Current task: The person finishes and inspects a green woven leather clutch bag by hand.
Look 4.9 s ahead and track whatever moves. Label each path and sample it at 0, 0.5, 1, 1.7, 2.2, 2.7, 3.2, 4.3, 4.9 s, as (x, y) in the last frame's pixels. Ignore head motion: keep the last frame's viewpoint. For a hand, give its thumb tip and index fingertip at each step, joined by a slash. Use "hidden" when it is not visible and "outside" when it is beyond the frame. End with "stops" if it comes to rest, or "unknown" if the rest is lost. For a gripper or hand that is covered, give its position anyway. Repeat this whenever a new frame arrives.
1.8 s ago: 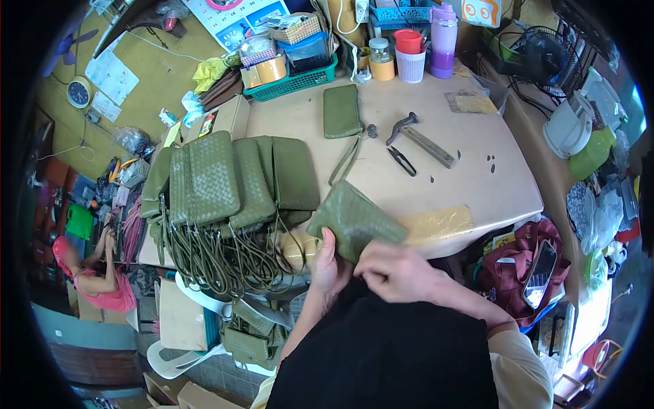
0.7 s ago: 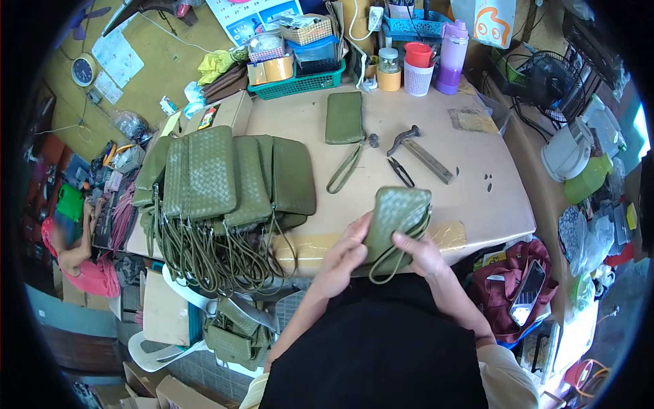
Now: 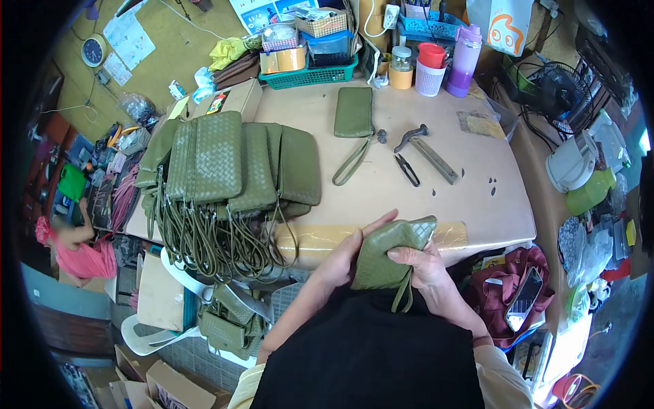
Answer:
green woven leather clutch with wrist strap: (391, 254) (385, 267) (387, 262) (389, 255) (386, 256) (385, 250) (397, 261) (391, 261) (389, 248)
left hand: (365, 226)/(395, 214) (390, 203)/(388, 234) (393, 210)/(402, 230) (370, 224)/(372, 218) (365, 226)/(355, 229) (349, 212)/(346, 215) (352, 219)/(367, 201) (399, 202)/(408, 226) (372, 213)/(389, 217)
right hand: (390, 257)/(388, 230) (392, 281)/(378, 243) (401, 264)/(382, 233) (400, 259)/(386, 231) (406, 250)/(385, 225) (419, 324)/(415, 218) (421, 242)/(410, 225) (424, 236)/(398, 225) (424, 232)/(404, 223)

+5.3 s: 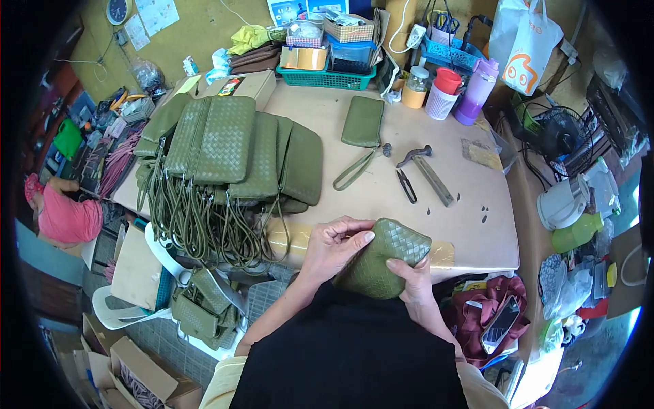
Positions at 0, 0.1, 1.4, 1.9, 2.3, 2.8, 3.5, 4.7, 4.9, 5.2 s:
green woven leather clutch with wrist strap: (384, 259) (386, 259) (378, 259) (375, 269) (383, 277) (372, 289) (369, 252) (368, 256) (369, 266) (375, 235)
left hand: (372, 236)/(374, 224) (373, 237)/(373, 226) (373, 245)/(362, 233) (367, 259)/(367, 252) (368, 267)/(365, 258) (369, 269)/(359, 255) (353, 239)/(354, 234) (346, 233)/(336, 236) (344, 227)/(331, 237) (374, 236)/(380, 215)
right hand: (391, 263)/(393, 237) (385, 269)/(390, 240) (402, 231)/(396, 232) (395, 250)/(393, 247) (390, 256)/(390, 248) (398, 249)/(398, 257) (387, 250)/(389, 236) (380, 233)/(387, 230) (375, 237)/(383, 240) (375, 211)/(381, 212)

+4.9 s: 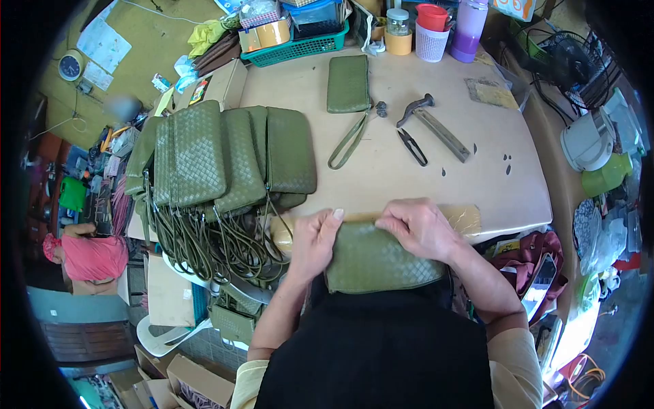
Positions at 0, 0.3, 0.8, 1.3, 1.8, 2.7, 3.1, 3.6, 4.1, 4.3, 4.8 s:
green woven leather clutch with wrist strap: (380, 257) (385, 213) (393, 209) stops
hammer with wooden handle: (436, 129) (436, 129) (436, 129) (436, 129) (435, 128) (480, 204) (480, 193) (454, 181) (436, 169) (436, 171) (413, 168)
black thread snips: (413, 147) (413, 147) (413, 147) (409, 141) (382, 123) stops
left hand: (344, 217)/(333, 230) (383, 215)/(385, 191) (383, 219)/(396, 188) (389, 222)/(406, 193) (391, 221)/(418, 194) (393, 217)/(423, 196) (389, 220)/(411, 194) (390, 222)/(400, 192) (388, 220)/(387, 192) (386, 221)/(375, 189) (380, 231)/(360, 193)
right hand: (380, 224)/(392, 224) (381, 185)/(388, 183) (408, 226)/(410, 200) (414, 156)/(419, 149) (431, 137)/(442, 127) (484, 216)/(488, 202) (478, 206)/(483, 184) (455, 196)/(461, 178) (438, 187)/(446, 170) (436, 184)/(446, 172) (418, 178)/(424, 164)

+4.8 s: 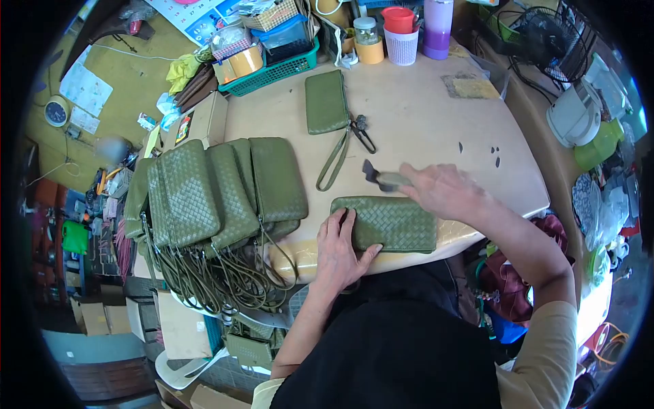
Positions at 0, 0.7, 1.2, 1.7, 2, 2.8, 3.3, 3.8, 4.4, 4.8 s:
green woven leather clutch with wrist strap: (383, 223) (382, 226) (383, 226) (383, 225) (384, 224) (385, 223) (385, 223) (325, 195) (369, 222) (370, 223)
hammer with wooden handle: (396, 181) (355, 192) (347, 190) (360, 188) (380, 185) (417, 183) (468, 201) (475, 197) (405, 175) (391, 167)
left hand: (375, 246)/(349, 213) (373, 248)/(346, 217) (375, 247)/(346, 216) (376, 247)/(363, 215) (377, 248)/(361, 215) (377, 248)/(362, 215) (353, 234)/(333, 207) (323, 249)/(322, 255) (372, 224)/(361, 198) (349, 197)/(350, 191)
right hand: (404, 190)/(408, 174) (363, 201)/(369, 188) (352, 197)/(358, 183) (366, 197)/(374, 182) (385, 194)/(390, 180) (421, 193)/(428, 174) (469, 208)/(477, 199) (477, 207)/(480, 190) (418, 189)/(406, 156) (403, 181)/(389, 151)

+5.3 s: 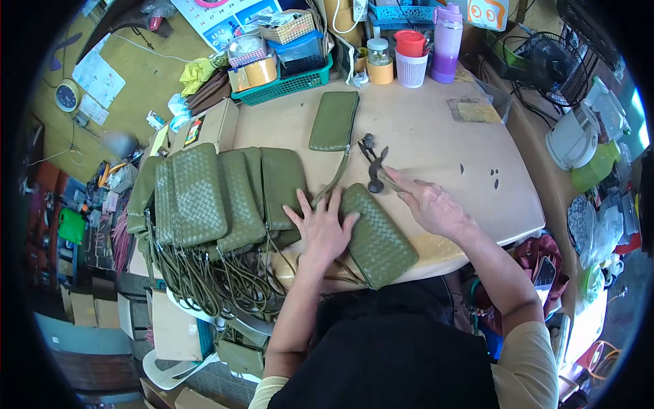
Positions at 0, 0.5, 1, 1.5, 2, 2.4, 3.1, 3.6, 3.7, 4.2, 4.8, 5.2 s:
hammer with wooden handle: (394, 181) (378, 187) (392, 173) (403, 195) (419, 211) (437, 226) (460, 263) (457, 258) (455, 248) (433, 212) (385, 189) (437, 245)
left hand: (353, 214)/(337, 194) (344, 188)/(332, 170) (391, 262)/(382, 230) (388, 245)/(379, 224) (396, 260)/(386, 227) stops
right hand: (406, 197)/(393, 167) (387, 191)/(375, 162) (400, 191)/(386, 162) (408, 208)/(395, 181) (424, 224)/(412, 198) (437, 235)/(424, 202) (463, 275)/(448, 247) (454, 271)/(442, 242) (448, 258)/(440, 226) (436, 227)/(425, 195) (395, 195)/(383, 169) (449, 256)/(440, 225)

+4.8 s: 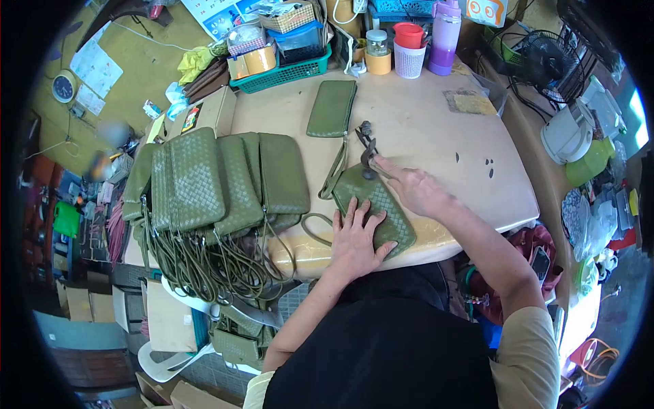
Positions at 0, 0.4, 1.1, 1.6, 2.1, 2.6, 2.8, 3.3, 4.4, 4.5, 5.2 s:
green woven leather clutch with wrist strap: (373, 211) (373, 210) (372, 211) (372, 211) (370, 210) (374, 226) (376, 225) (394, 214) (382, 227) (383, 229) (380, 254)
hammer with wooden handle: (384, 170) (435, 222) (431, 183) (431, 185) (438, 194) stops
right hand: (392, 179)/(381, 154) (445, 239)/(436, 208) (444, 199)/(436, 175) (442, 201)/(436, 175) (388, 251)/(373, 235) (390, 235)/(393, 217) (400, 233)/(402, 220) (464, 206)/(458, 192) (369, 231)/(380, 226) (367, 230)/(380, 227) (359, 239)/(369, 237)

